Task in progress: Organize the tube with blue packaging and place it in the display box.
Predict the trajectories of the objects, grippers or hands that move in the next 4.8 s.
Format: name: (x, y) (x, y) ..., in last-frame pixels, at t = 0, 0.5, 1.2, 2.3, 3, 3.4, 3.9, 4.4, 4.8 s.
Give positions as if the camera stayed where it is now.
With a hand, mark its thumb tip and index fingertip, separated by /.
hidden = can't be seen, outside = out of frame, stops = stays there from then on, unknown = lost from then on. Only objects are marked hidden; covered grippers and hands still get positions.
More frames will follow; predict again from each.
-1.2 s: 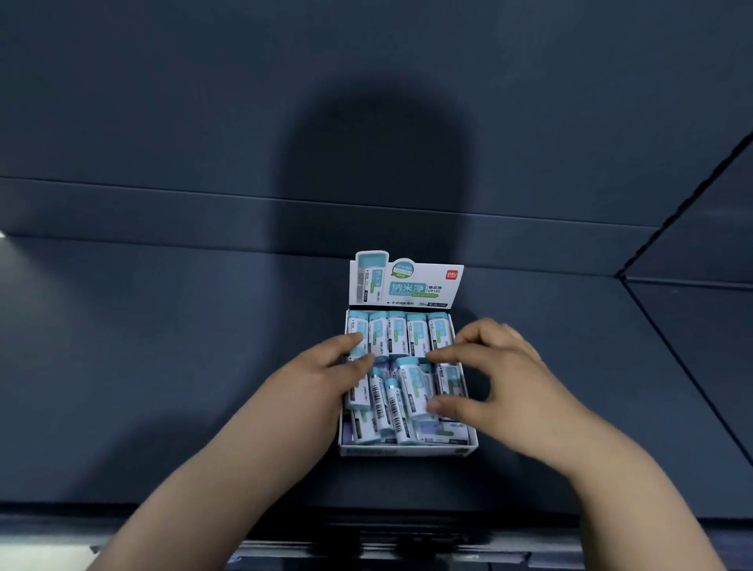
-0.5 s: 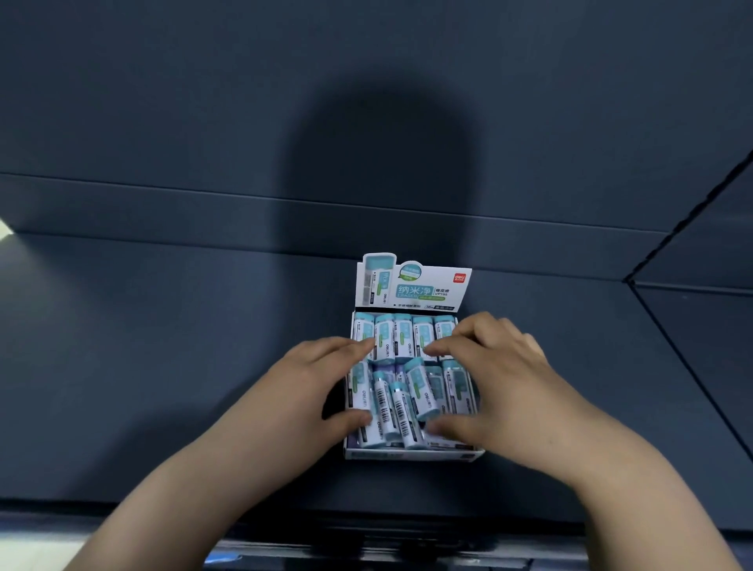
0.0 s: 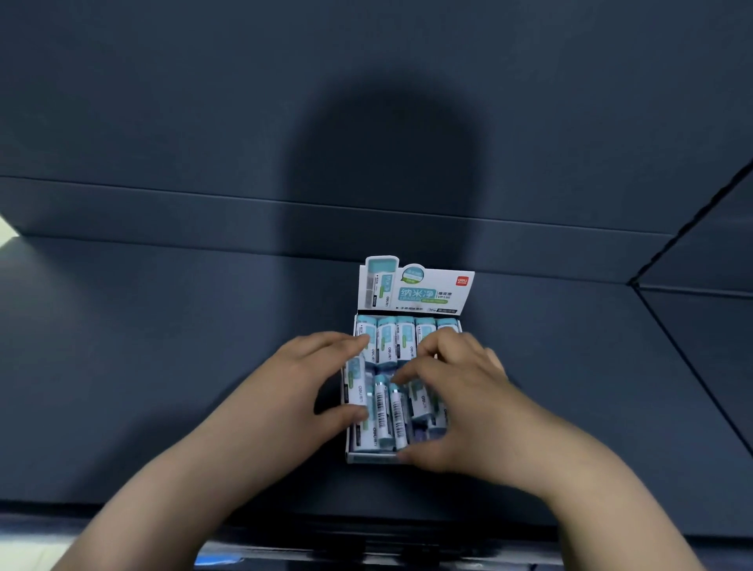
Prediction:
blue and white tube: (355, 380) (403, 337) (406, 336) (406, 336) (406, 336) (411, 341) (357, 362) (364, 404) (369, 397)
blue and white tube: (419, 398) (433, 343) (444, 341) (444, 341) (444, 341) (447, 346) (420, 387) (416, 403) (419, 389)
blue and white tube: (384, 411) (384, 411) (391, 406) (390, 406) (392, 392) stops
blue and white tube: (400, 417) (415, 395) (415, 395) (415, 395) (411, 390) (415, 396) stops
blue and white tube: (366, 429) (366, 429) (366, 429) (367, 416) hidden hidden (367, 365) stops
left hand: (371, 405)/(377, 320) (413, 351)/(413, 289) (362, 417)/(384, 377) (396, 445)/(387, 373) (391, 438)/(393, 409) (425, 356)/(427, 300) (361, 376)/(384, 335) (381, 451)/(389, 391) (377, 456)/(381, 396)
right hand: (383, 456)/(377, 370) (429, 362)/(412, 340) (366, 430)/(368, 359) (404, 421)/(399, 390) (417, 426)/(410, 398) (443, 374)/(444, 340) (429, 409)/(422, 394) (393, 440)/(386, 361) (423, 409)/(428, 345)

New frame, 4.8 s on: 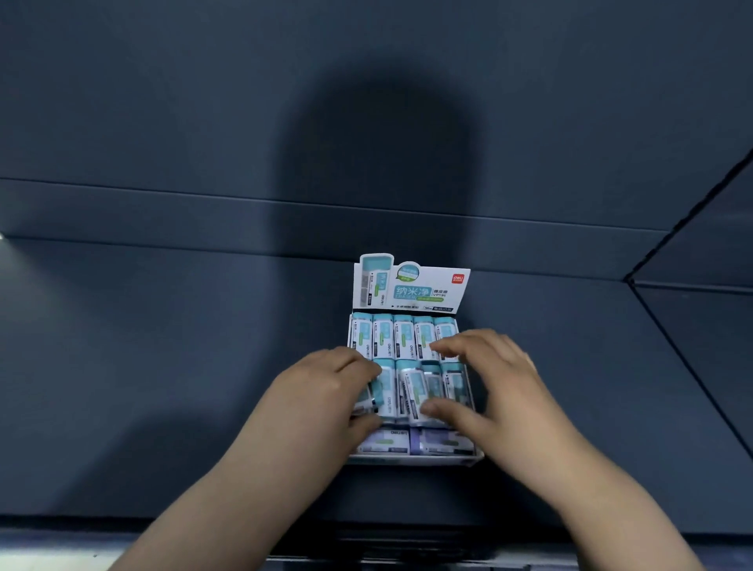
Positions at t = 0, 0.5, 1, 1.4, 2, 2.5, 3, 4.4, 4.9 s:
blue and white tube: (364, 400) (358, 396) (366, 404) (378, 403) (380, 422) (373, 433) (393, 424) (392, 441) (391, 458)
blue and white tube: (414, 392) (410, 379) (409, 381) (470, 371) (449, 403) (425, 392) (439, 380) (441, 443) (438, 458)
left hand: (373, 460)/(376, 399) (374, 414)/(376, 365) (383, 404)/(392, 350) (392, 412)/(396, 353) (374, 417)/(404, 370) (375, 416)/(396, 373) (400, 412)/(429, 375) (371, 410)/(392, 388) (394, 410)/(374, 322)
right hand: (418, 413)/(423, 346) (433, 428)/(438, 347) (382, 409)/(400, 351) (469, 366)/(483, 330) (459, 388)/(473, 364) (419, 386)/(426, 365) (429, 360)/(429, 346) (449, 428)/(443, 416) (444, 410)/(452, 336)

